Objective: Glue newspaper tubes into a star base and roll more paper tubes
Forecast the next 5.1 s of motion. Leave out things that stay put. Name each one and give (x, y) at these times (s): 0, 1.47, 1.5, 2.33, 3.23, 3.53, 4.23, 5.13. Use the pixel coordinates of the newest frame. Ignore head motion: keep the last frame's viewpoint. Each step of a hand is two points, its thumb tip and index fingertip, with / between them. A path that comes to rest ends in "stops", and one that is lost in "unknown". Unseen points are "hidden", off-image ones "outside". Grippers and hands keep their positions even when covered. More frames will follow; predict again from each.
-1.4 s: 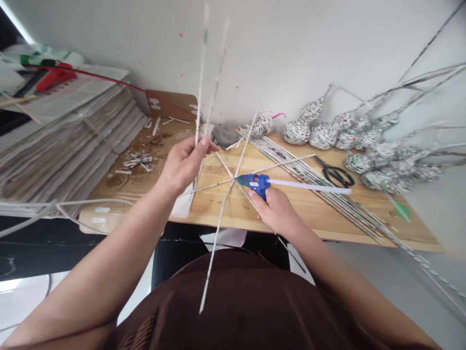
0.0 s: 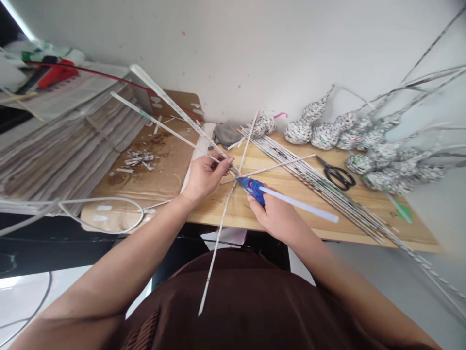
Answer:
blue hot glue gun: (254, 189) (266, 195) (265, 195) (263, 195) (264, 194) (263, 195) (264, 197) (270, 187)
paper tube with green mark: (169, 129) (236, 111) (238, 111) (267, 136) (220, 134) (191, 157) (190, 164) (190, 164)
thicker white paper tube: (182, 115) (231, 99) (232, 98) (247, 115) (298, 169) (219, 219) (225, 265) (318, 222)
left hand: (232, 160)/(231, 162) (243, 162)/(243, 164) (244, 162)/(243, 164) (243, 162)/(242, 164) (232, 148)/(228, 161) (228, 158)/(221, 175) (231, 199)/(238, 202) (227, 175)/(228, 177)
right hand: (251, 196)/(253, 196) (259, 204)/(261, 210) (259, 205)/(261, 211) (258, 203)/(259, 210) (258, 205)/(260, 211) (258, 205)/(257, 212) (258, 207)/(259, 217) (264, 199)/(261, 202)

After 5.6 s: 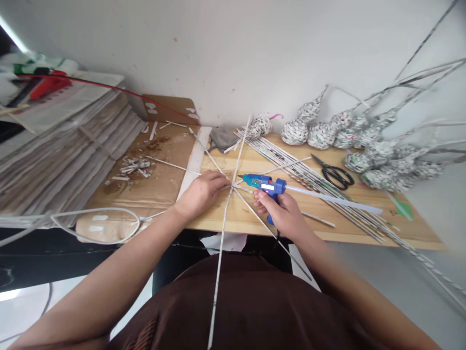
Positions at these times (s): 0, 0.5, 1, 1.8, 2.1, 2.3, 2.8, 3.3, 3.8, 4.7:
blue hot glue gun: (266, 185) (266, 183) (267, 182) (265, 183) (265, 183) (265, 183) (265, 182) (266, 182) (264, 183) (289, 199)
left hand: (224, 186)/(233, 185) (222, 188)/(235, 186) (220, 186)/(234, 186) (222, 183)/(229, 184) (222, 185)/(235, 177) (222, 187)/(240, 177) (226, 186)/(241, 177) (223, 186)/(237, 175) (222, 188)/(236, 178) (219, 182)/(227, 175)
right hand: (259, 192)/(255, 195) (259, 189)/(255, 192) (260, 189)/(257, 193) (258, 189)/(253, 191) (258, 191)/(253, 192) (257, 189)/(253, 192) (257, 189)/(253, 192) (258, 189)/(254, 192) (256, 188)/(253, 191) (282, 202)/(270, 204)

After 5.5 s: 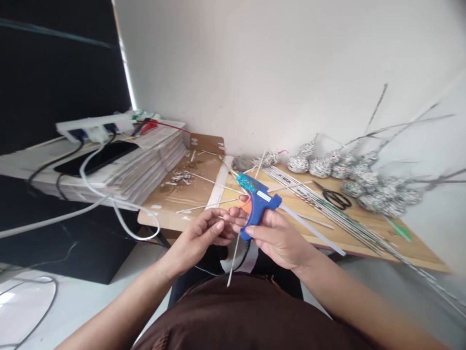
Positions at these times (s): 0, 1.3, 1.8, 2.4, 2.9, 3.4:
blue hot glue gun: (257, 196) (178, 184) (176, 180) stops
left hand: (224, 223)/(232, 217) (168, 190)/(167, 188) (166, 184)/(165, 184) (171, 183)/(169, 177) (227, 200)/(232, 196) (237, 204)/(243, 199)
right hand: (247, 231)/(243, 202) (263, 206)/(257, 203) (278, 198)/(267, 198) (273, 201)/(263, 200) (263, 196)/(251, 191) (259, 193)/(249, 193)

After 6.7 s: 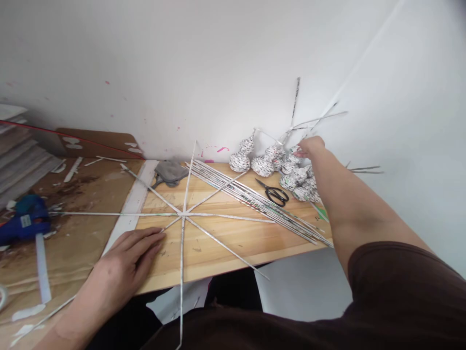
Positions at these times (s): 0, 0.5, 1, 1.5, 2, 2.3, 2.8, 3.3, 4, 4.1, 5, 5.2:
thicker white paper tube: (232, 218) (232, 218) (232, 218) (232, 218) (232, 218) (232, 218) (232, 218) (232, 218) (232, 218) (232, 218) (232, 218) (194, 224)
left hand: (161, 251)/(167, 237) (161, 251)/(167, 237) (159, 250)/(166, 236) (157, 247)/(166, 235) (156, 248)/(166, 236) (155, 248)/(164, 237) (152, 249)/(162, 240) (151, 249)/(161, 241) (151, 250)/(161, 242) (150, 251)/(160, 243) (103, 309)/(108, 278) (102, 306)/(110, 277)

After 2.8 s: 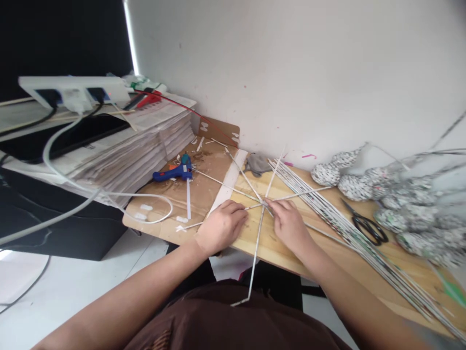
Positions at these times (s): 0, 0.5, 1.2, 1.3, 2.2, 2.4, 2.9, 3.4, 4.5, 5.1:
star base of newspaper tubes: (264, 202) (264, 202) (264, 202) (264, 202) (264, 202) (263, 203) (270, 203) (308, 198) (319, 211) (326, 213)
paper tube with green mark: (228, 186) (228, 186) (228, 186) (228, 186) (228, 186) (228, 186) (228, 186) (275, 183) (279, 191) (285, 184)
thicker white paper tube: (313, 228) (313, 228) (313, 228) (313, 228) (313, 228) (283, 211) (285, 209) hidden hidden hidden
left hand: (247, 219)/(251, 216) (245, 219)/(251, 217) (245, 220)/(250, 218) (245, 221)/(250, 218) (212, 242)/(219, 224) (211, 240)/(219, 224) (210, 240)/(218, 224) (211, 240)/(219, 224) (205, 229)/(210, 224) (207, 207)/(201, 210)
right hand: (279, 214)/(263, 200) (276, 213)/(261, 203) (274, 215)/(262, 203) (274, 215)/(263, 203) (273, 199)/(271, 197) (274, 192)/(275, 194) (286, 199)/(281, 198) (343, 202)/(317, 186) (308, 217)/(302, 209) (235, 211)/(237, 217)

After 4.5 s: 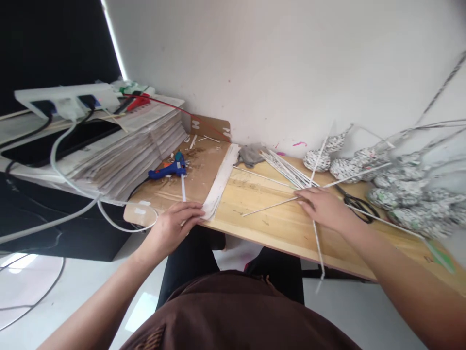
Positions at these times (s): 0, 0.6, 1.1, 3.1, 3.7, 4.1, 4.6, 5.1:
paper tube with green mark: (269, 179) (270, 169) stops
white newspaper strip: (219, 183) (220, 175) (221, 170) (220, 185) (217, 188) (223, 187) (233, 173) (230, 164)
left hand: (199, 218)/(204, 213) (200, 197)/(195, 201) (198, 192)/(197, 195) (235, 161)/(231, 156) (226, 165)/(221, 164) (223, 159)/(223, 161) (227, 148)/(228, 148) (237, 143)/(237, 142)
right hand: (299, 201)/(293, 195) (225, 199)/(228, 205) (226, 183)/(222, 181) unknown

